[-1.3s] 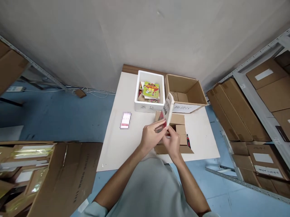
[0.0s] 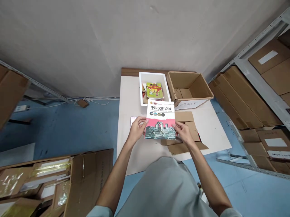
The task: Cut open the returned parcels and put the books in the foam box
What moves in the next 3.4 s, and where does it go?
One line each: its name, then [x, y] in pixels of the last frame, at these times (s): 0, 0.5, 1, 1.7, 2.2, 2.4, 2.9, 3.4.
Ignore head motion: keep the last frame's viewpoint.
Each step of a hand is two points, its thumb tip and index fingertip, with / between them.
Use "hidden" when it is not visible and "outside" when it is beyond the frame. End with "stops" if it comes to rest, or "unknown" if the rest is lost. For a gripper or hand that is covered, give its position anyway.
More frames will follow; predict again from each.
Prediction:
pink and white book: [160, 120] [157, 91] stops
opened cardboard box: [187, 131] [187, 131] [189, 133] [276, 171] outside outside hidden hidden
left hand: [150, 120]/[147, 120] [152, 93]/[147, 89] [173, 139]/[165, 134] [259, 165]/[244, 151] [266, 210]/[261, 207] [244, 194]/[241, 194] [206, 171]/[199, 167] outside/[133, 213]
right hand: [171, 125]/[169, 124] [191, 97]/[190, 97] [199, 138]/[195, 135] [287, 198]/[274, 186] unknown

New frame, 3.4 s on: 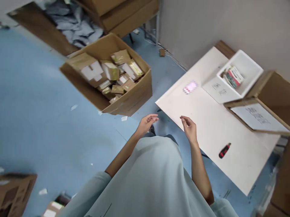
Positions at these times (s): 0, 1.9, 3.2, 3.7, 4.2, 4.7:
long taped cardboard parcel: [87, 69] [87, 71] [201, 115] [207, 117] stops
left hand: [158, 118]/[158, 117] [75, 70]/[75, 72] [195, 110]/[195, 104] [162, 95]/[163, 94] [103, 79]/[107, 83] [108, 63]/[107, 64]
right hand: [183, 119]/[180, 118] [83, 57]/[89, 62] [212, 122]/[211, 127] [181, 88]/[181, 88] [121, 68]/[124, 71] [121, 65]/[123, 66]

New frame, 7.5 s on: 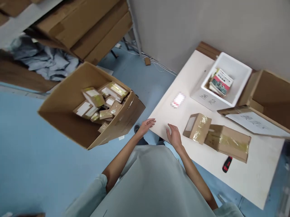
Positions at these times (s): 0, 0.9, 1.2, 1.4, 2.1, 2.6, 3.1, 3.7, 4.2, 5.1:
small taped cardboard parcel: [198, 128] [198, 128] [198, 128] [198, 128] [198, 128] [198, 128] [206, 128] [218, 128] stops
small parcel with taped-over label: [115, 91] [115, 91] [115, 91] [115, 91] [90, 92] [139, 111] [192, 123] [199, 123] stops
left hand: [155, 121]/[155, 120] [84, 106]/[90, 107] [96, 97]/[98, 97] [110, 89]/[108, 85] [66, 95]/[67, 93] [121, 114]/[127, 112] [188, 138]/[187, 136] [144, 119]/[145, 118] [84, 107]/[89, 108] [89, 101]/[89, 101]
right hand: [167, 129]/[166, 124] [110, 105]/[113, 104] [113, 99]/[117, 101] unknown

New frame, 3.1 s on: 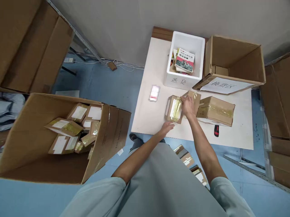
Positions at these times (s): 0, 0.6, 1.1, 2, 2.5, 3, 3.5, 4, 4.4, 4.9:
long taped cardboard parcel: [216, 112] [216, 112] [216, 112] [216, 112] [216, 112] [216, 112] [216, 112] [241, 108] [246, 107] [239, 106]
small taped cardboard parcel: [199, 106] [222, 99] stops
small parcel with taped-over label: [174, 109] [180, 106] stops
small parcel with wide white label: [64, 127] [64, 127] [64, 127] [60, 128] [42, 134] [145, 110] [168, 113] [185, 103] [193, 101] [193, 102]
left hand: [176, 125]/[175, 123] [126, 126]/[128, 125] [55, 144]/[62, 143] [60, 134]/[61, 134] [30, 143]/[28, 143] [137, 120]/[138, 116] [169, 118]/[164, 114] [185, 107]/[179, 102] [194, 104]/[188, 101] [236, 109]/[230, 103]

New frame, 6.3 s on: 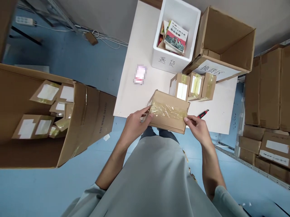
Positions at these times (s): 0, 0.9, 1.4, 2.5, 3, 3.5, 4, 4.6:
long taped cardboard parcel: [168, 112] [159, 110] [169, 114] [169, 114] [168, 113] [164, 111] [163, 104] [164, 104]
left hand: [152, 114]/[153, 106] [162, 116]/[162, 110] [165, 111]/[156, 101] [168, 95]/[164, 88] [152, 121]/[154, 111] [150, 112]/[149, 106] [150, 117]/[147, 110] [149, 110]/[147, 104]
right hand: [184, 118]/[182, 117] [176, 114]/[176, 116] [190, 111]/[188, 110] [200, 111]/[200, 106] [176, 126]/[177, 120] [179, 115]/[177, 115] [180, 116]/[174, 117] [182, 115]/[180, 110]

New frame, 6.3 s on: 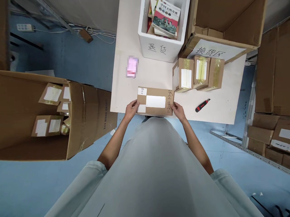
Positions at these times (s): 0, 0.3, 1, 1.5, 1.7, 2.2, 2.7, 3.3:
long taped cardboard parcel: [155, 101] [155, 101] [164, 101] [149, 101] [142, 99] [148, 100] [155, 102] [158, 101]
left hand: [139, 101]/[139, 100] [136, 104]/[134, 100] [152, 112]/[154, 109] [131, 107]/[129, 103] [124, 107]/[122, 103] [133, 108]/[130, 106] [138, 108]/[139, 108] [134, 99]/[140, 99]
right hand: [170, 104]/[170, 102] [171, 109]/[173, 105] [182, 110]/[183, 108] [163, 110]/[164, 108] [138, 114]/[139, 111] [158, 112]/[162, 107] [165, 116]/[169, 112] [176, 105]/[177, 100]

